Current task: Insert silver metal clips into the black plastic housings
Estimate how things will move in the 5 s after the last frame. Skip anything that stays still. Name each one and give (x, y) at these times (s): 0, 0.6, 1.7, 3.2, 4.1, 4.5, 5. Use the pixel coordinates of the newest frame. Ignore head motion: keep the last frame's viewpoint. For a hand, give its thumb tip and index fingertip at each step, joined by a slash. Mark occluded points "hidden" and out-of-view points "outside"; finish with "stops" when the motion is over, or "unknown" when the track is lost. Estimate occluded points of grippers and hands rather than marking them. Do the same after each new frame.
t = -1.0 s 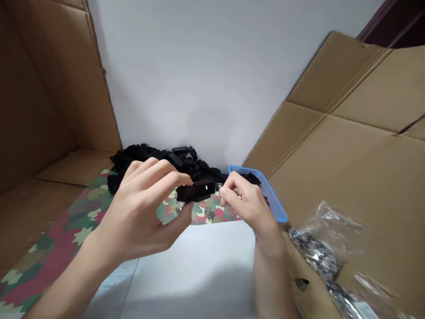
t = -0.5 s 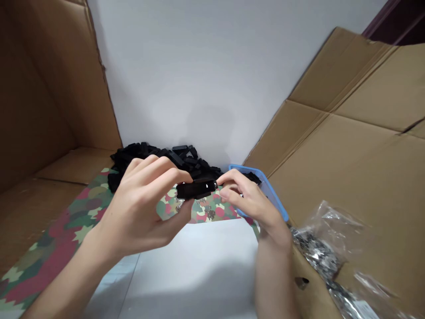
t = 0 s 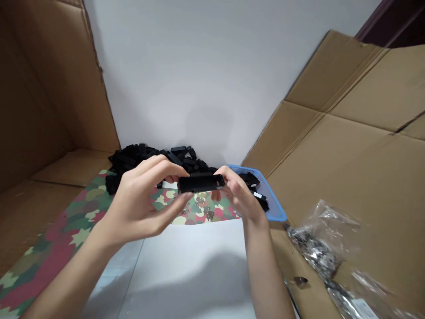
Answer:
black plastic housing: (201, 183) (187, 198) (190, 200) (187, 193) (181, 211) (186, 222) (185, 211)
left hand: (187, 190)/(188, 183) (199, 198)/(193, 203) (204, 201)/(194, 206) (197, 192)/(186, 196) (192, 218)/(181, 219) (192, 233)/(182, 229) (199, 219)/(189, 216)
right hand: (223, 182)/(214, 185) (201, 203)/(197, 201) (203, 205)/(199, 204) (202, 196)/(210, 199) (204, 222)/(208, 221) (207, 232)/(211, 241) (204, 226)/(206, 205)

